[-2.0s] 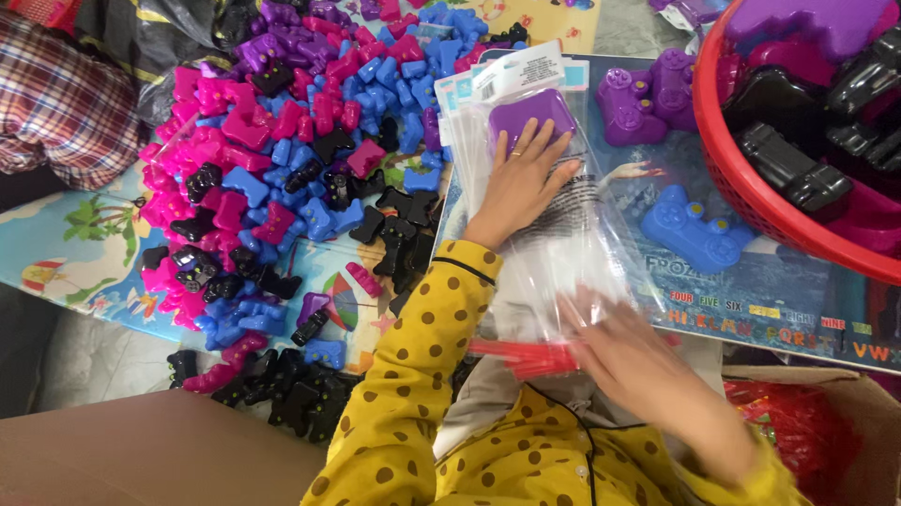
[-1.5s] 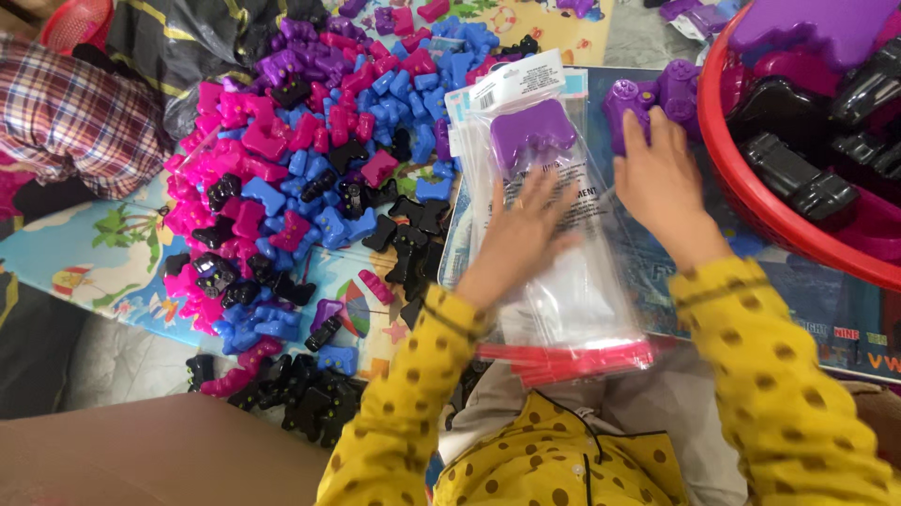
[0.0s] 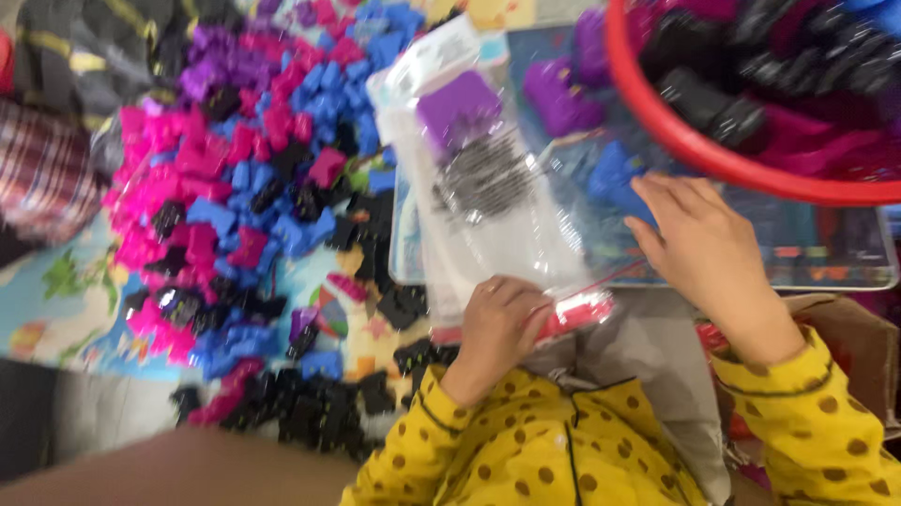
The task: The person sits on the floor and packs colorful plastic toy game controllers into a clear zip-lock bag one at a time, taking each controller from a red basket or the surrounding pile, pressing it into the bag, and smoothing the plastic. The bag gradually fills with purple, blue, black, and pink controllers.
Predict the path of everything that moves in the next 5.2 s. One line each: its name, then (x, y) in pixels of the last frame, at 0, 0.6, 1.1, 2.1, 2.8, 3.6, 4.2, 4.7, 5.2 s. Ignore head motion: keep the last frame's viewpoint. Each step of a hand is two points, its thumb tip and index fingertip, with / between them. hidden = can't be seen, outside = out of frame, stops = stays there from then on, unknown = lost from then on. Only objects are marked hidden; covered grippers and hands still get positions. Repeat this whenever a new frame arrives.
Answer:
clear plastic bag with white header: (493, 176) (505, 170) (507, 170) (511, 172) (512, 171) (509, 168) (509, 165) stops
blue toy controller: (619, 180) (614, 175) (651, 198) (602, 285) (601, 284) (587, 289) (587, 281) (589, 259) (584, 258)
left hand: (547, 313)/(547, 304) (544, 290)/(535, 258) (548, 288)/(545, 273) (550, 273)/(552, 263) (561, 275)/(561, 262) (576, 260)/(572, 258) (573, 272)/(574, 260) (569, 277)/(573, 267) (568, 271)/(573, 253)
right hand: (640, 221)/(648, 183) (651, 217)/(644, 161) (680, 238)/(695, 180) (636, 319)/(628, 319) (630, 285)/(649, 267) (623, 293)/(630, 282) (616, 283)/(631, 295) (625, 257)/(637, 271) (565, 311)/(561, 295)

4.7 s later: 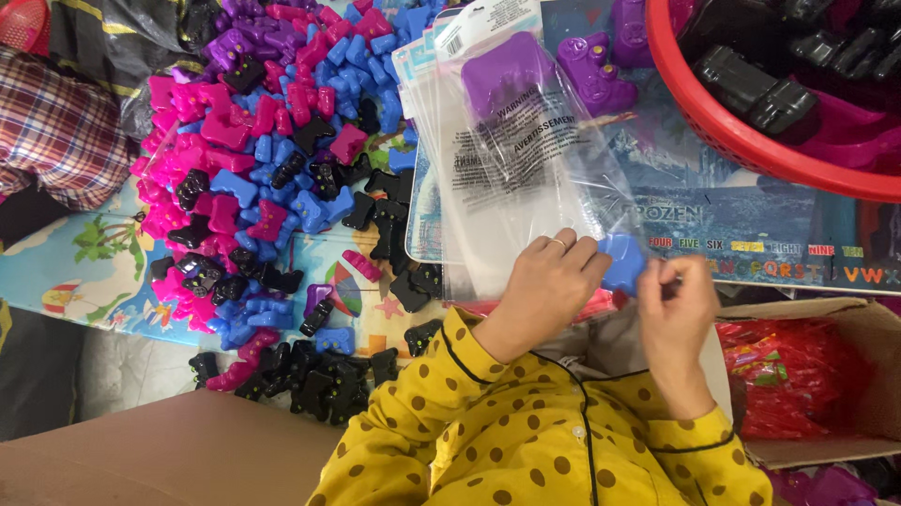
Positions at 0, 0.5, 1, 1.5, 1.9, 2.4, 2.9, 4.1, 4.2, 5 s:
blue toy controller: (617, 263) (612, 262) (580, 230) (576, 222) (571, 204) (572, 174) (557, 168) stops
black toy controller: hidden hidden hidden hidden hidden hidden hidden (644, 305) (629, 305) (620, 281)
left hand: (590, 279)/(595, 269) (589, 273)/(596, 254) (585, 262)/(590, 245) (543, 251)/(540, 228) (553, 253)/(546, 208) (578, 252)/(586, 228) (572, 250)/(574, 236) (554, 263)/(540, 223) (554, 265)/(542, 227) (597, 315)/(578, 263)
right hand: (651, 261)/(664, 277) (583, 315)/(580, 298) (566, 305)/(564, 278) (588, 294)/(571, 249) (579, 289)/(562, 237) (580, 255)/(573, 206) (675, 255)/(672, 230) (678, 314)/(692, 277) (666, 320)/(678, 283) (716, 301)/(686, 255)

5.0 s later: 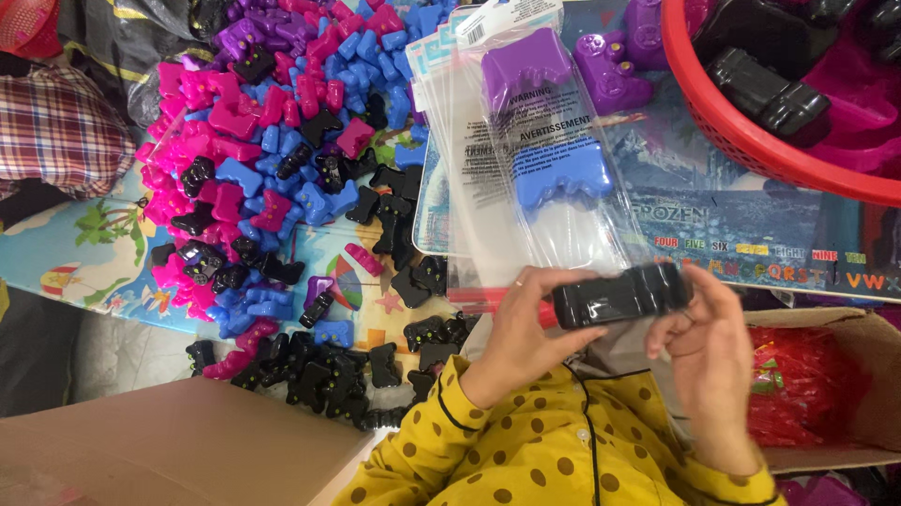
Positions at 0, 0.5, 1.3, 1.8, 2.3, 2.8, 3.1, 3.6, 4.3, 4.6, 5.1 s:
clear plastic bag with white header: (552, 148) (552, 148) (552, 148) (552, 148) (552, 148) (550, 150) (549, 153) (551, 152) (524, 167) (517, 173) (516, 182)
black toy controller: (621, 295) (630, 299) (627, 307) (630, 299) (628, 285) (674, 334) (614, 331) (615, 296) (580, 315) (572, 318) (562, 308)
left hand: (596, 330)/(578, 275) (587, 324)/(600, 311) (625, 362)/(629, 326) (587, 404)/(548, 365) (594, 314)/(582, 258) (565, 292)/(552, 251) (566, 284)/(566, 271) (570, 288)/(572, 275) (548, 312)/(543, 302) (540, 325)/(537, 315) (555, 351)/(511, 288)
right hand: (724, 320)/(691, 269) (720, 329)/(699, 255) (669, 354)/(717, 281) (674, 340)/(716, 278) (629, 335)/(691, 269) (722, 320)/(732, 307) (655, 322)/(664, 312) (655, 289)/(688, 277) (600, 348)/(634, 282) (592, 351)/(617, 302) (591, 339)/(620, 295)

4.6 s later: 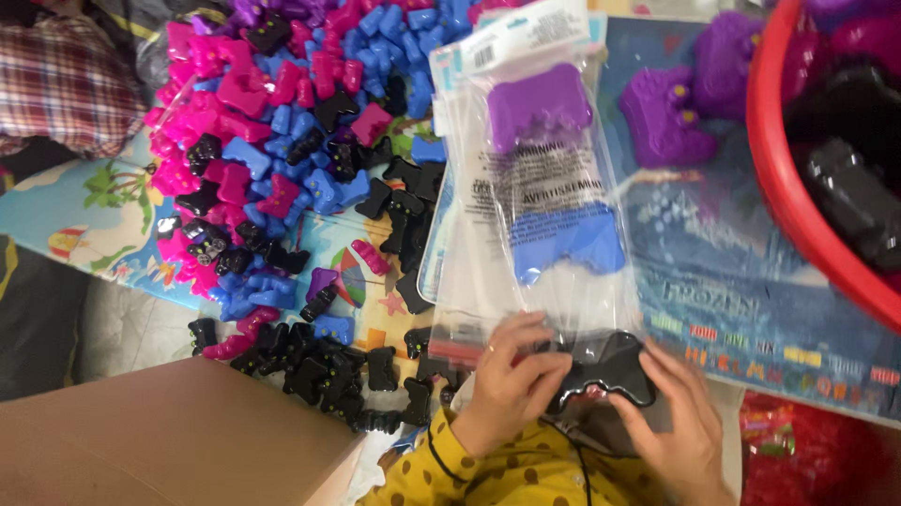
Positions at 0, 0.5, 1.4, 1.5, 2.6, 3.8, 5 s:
clear plastic bag with white header: (560, 204) (557, 210) (592, 197) (591, 196) (591, 192) (589, 206) (589, 206)
black toy controller: (598, 368) (584, 344) (598, 299) (597, 283) (588, 226) stops
left hand: (562, 367)/(561, 358) (573, 395)/(535, 324) (556, 354)/(566, 302) (557, 355)/(568, 302) (562, 359)/(577, 306) (750, 160)/(791, 129) (717, 12)/outside
right hand: (612, 396)/(648, 353) (611, 380)/(651, 341) (595, 358)/(603, 320) (590, 348)/(600, 305) (595, 372)/(589, 319) (890, 238)/outside unknown

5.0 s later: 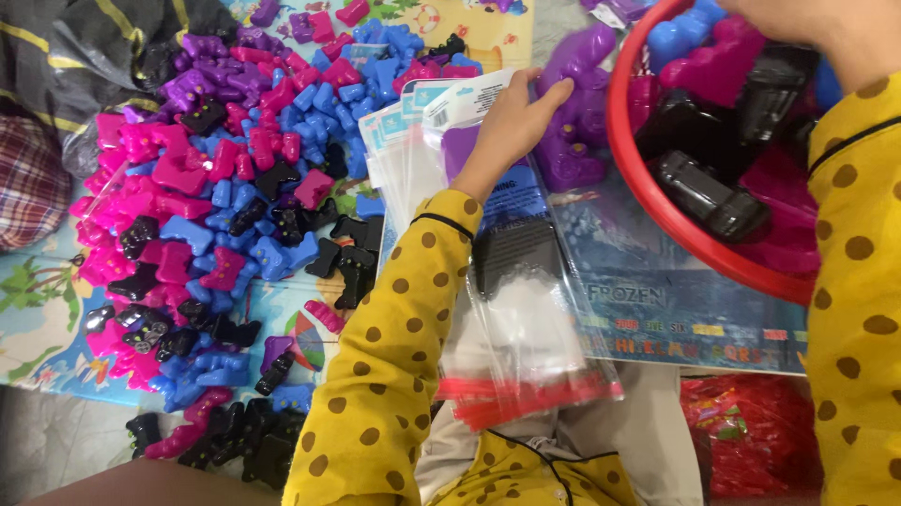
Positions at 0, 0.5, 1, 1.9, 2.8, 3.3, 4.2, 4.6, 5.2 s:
pink toy controller: hidden hidden (706, 45) (616, 272) (610, 301) (598, 319) (561, 389) (578, 362) (567, 361)
purple toy controller: (574, 63) (561, 36) (581, 157) (597, 180) stops
left hand: (587, 64)/(545, 44) (571, 25)/outside (579, 130)/(565, 109) (564, 315)/(566, 242) (576, 356)/(604, 316) (559, 378)/(540, 302) (537, 358)/(542, 343) (548, 364)/(548, 352) (569, 408)/(519, 325)

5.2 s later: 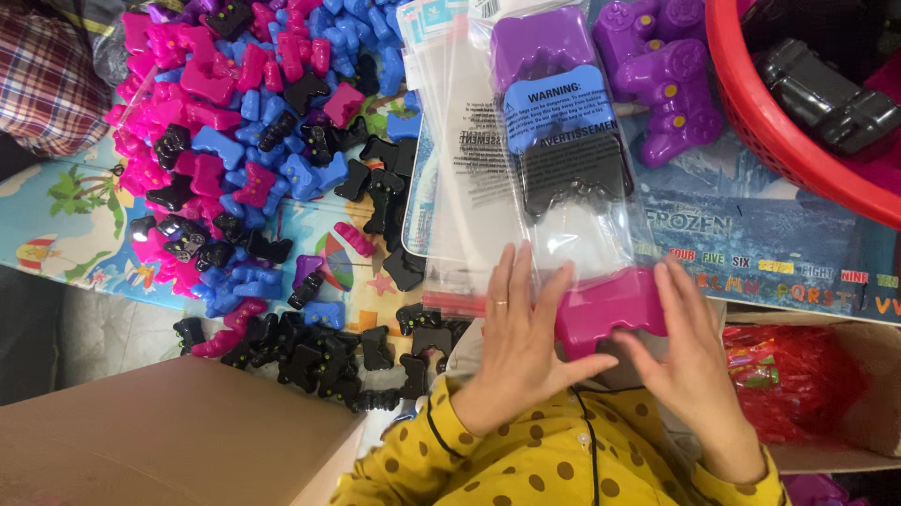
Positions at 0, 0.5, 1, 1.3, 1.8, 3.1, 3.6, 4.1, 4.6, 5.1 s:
clear plastic bag with white header: (567, 143) (568, 139) (562, 138) (555, 136) (556, 131) (564, 146) (565, 150) (567, 155) (570, 158) (559, 165)
pink toy controller: (611, 309) (601, 272) (586, 236) (571, 230) (572, 219) (577, 231) stops
red adhesive cover strip: (584, 320) (584, 320) (584, 320) (584, 320) (584, 320) (596, 306) (602, 312) (606, 315) (694, 333) (813, 423)
left hand: (607, 359)/(562, 267) (574, 308)/(551, 251) (566, 295)/(552, 260) (546, 277)/(529, 230) (549, 263)/(539, 234) (522, 310)/(531, 307) (527, 316)/(544, 321) (537, 319)/(545, 321) (521, 322)/(525, 326) (506, 331)/(501, 344)
right hand: (620, 333)/(663, 262) (617, 300)/(664, 246) (623, 265)/(652, 250) (602, 264)/(621, 212) (604, 253)/(618, 220) (541, 318)/(539, 304) (548, 327)/(538, 310) (547, 332)/(550, 328) (784, 358)/(776, 366) (811, 413)/(840, 403)

